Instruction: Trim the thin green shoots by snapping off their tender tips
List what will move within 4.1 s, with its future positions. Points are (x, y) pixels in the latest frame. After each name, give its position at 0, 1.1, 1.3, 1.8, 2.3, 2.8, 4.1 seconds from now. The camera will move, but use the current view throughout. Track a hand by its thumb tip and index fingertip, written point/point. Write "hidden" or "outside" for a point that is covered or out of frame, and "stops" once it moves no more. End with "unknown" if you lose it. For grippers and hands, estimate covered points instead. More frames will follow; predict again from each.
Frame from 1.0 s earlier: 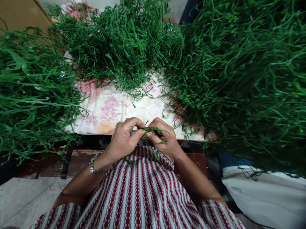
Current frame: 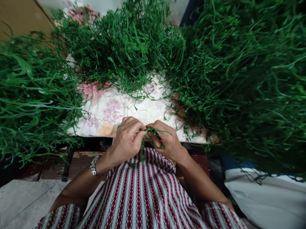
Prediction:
branching sprig of thin green shoots: (143, 136) (134, 140) (132, 141) (138, 127) (137, 131) (139, 134) (141, 162)
handful of green shoot tips: (156, 135) (178, 124) (184, 121) (189, 124) (150, 129) (150, 132) (155, 156)
left hand: (144, 130)/(144, 134) (141, 174)/(131, 161) (142, 127)/(131, 135) (143, 115)/(137, 124) (144, 119)/(141, 125) (146, 130)/(143, 129) (143, 167)/(133, 167)
right hand: (152, 134)/(145, 131) (169, 164)/(177, 166) (178, 127)/(177, 135) (165, 123)/(162, 116) (142, 130)/(142, 128) (147, 134)/(146, 137) (148, 165)/(155, 164)

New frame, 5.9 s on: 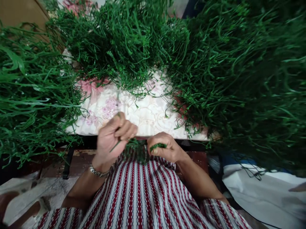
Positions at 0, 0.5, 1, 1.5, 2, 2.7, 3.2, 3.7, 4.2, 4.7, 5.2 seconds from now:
branching sprig of thin green shoots: (133, 146) (130, 136) (129, 131) (136, 135) (128, 131) (129, 129) (128, 130) (131, 133) (137, 137) (138, 137) (141, 137)
left hand: (125, 116)/(123, 129) (132, 110)/(127, 119) (132, 99)/(130, 111) (118, 119)/(121, 117) (131, 135)/(127, 136) (126, 131)/(124, 132) (126, 136)/(130, 135) (127, 140)/(134, 140) (131, 141)/(137, 141) (137, 144)/(133, 151) (142, 146)/(135, 148)

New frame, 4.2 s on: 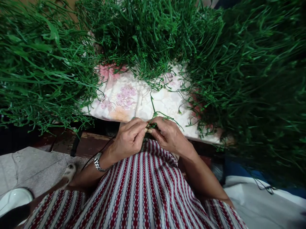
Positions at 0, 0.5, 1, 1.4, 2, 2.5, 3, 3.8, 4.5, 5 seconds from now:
branching sprig of thin green shoots: (150, 126) (151, 126) (154, 127) (154, 137) (146, 152) (140, 159) (144, 128) (150, 122) (153, 124) (156, 123)
handful of green shoot tips: hidden hidden hidden hidden (156, 146) (167, 148) (191, 125) (166, 127) (160, 129) (161, 128)
left hand: (145, 129)/(150, 130) (150, 133)/(145, 139) (155, 136)/(147, 137) (152, 141)/(137, 147) (152, 143)/(139, 151) (147, 140)/(138, 151) (150, 111)/(151, 119) (152, 115)/(152, 116) (155, 119)/(154, 121) (158, 120)/(158, 121)
right hand: (148, 130)/(148, 127) (148, 134)/(151, 135) (151, 133)/(151, 135) (150, 150)/(158, 152) (158, 150)/(165, 158) (175, 149)/(179, 155) (181, 125)/(172, 123) (157, 124)/(154, 124) (152, 127)/(157, 134) (148, 128)/(157, 131)

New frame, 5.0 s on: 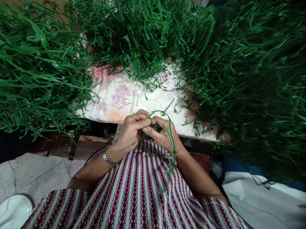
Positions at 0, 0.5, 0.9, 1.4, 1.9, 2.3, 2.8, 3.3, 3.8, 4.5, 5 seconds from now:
branching sprig of thin green shoots: (151, 123) (142, 129) (143, 131) (126, 125) (143, 129) (151, 123) (157, 123) (151, 121) (152, 124) (145, 121) (151, 128)
handful of green shoot tips: (156, 128) (156, 132) (154, 135) (168, 140) (174, 124) (231, 106) (171, 123) (160, 127) (166, 126) (153, 135) (166, 125)
left hand: (152, 120)/(152, 121) (147, 119)/(145, 124) (148, 121)/(142, 125) (125, 104)/(121, 115) (142, 110)/(142, 115) (155, 127)/(163, 127) (156, 142)/(165, 143) (150, 120)/(149, 122) (150, 123)/(152, 125) (141, 111)/(141, 111) (149, 124)/(153, 124)
right hand: (143, 129)/(153, 131) (146, 132)/(152, 137) (147, 137)/(150, 141) (162, 139)/(163, 145) (165, 122)/(161, 123) (215, 100)/(207, 101) (165, 120)/(165, 122) (159, 124)/(157, 125) (158, 124)/(157, 121) (155, 133)/(152, 133) (157, 129)/(154, 118)

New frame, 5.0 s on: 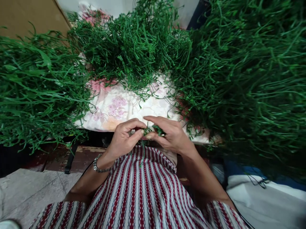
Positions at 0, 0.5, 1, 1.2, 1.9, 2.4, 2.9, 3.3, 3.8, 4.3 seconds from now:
branching sprig of thin green shoots: (145, 134) (139, 156) (139, 142) (139, 141) (142, 145) (143, 137) (144, 129) (143, 128) (145, 136) (144, 138)
handful of green shoot tips: (158, 130) (153, 153) (157, 126) (151, 131) (154, 133) (166, 138) (157, 121) (155, 126) (156, 132) (154, 133)
left hand: (143, 130)/(147, 130) (144, 150)/(142, 156) (144, 131)/(142, 131) (145, 129)/(144, 129) (142, 133)/(143, 139) (140, 147)/(138, 149) (148, 116)/(150, 116) (144, 123)/(145, 119) (146, 128)/(148, 126) (148, 130)/(148, 130)
right hand: (150, 134)/(148, 124) (146, 155)/(154, 155) (152, 128)/(151, 129) (142, 134)/(141, 124) (148, 134)/(151, 137) (158, 136)/(160, 142) (146, 122)/(150, 125) (149, 126)/(144, 118) (149, 133)/(148, 133) (147, 134)/(144, 126)

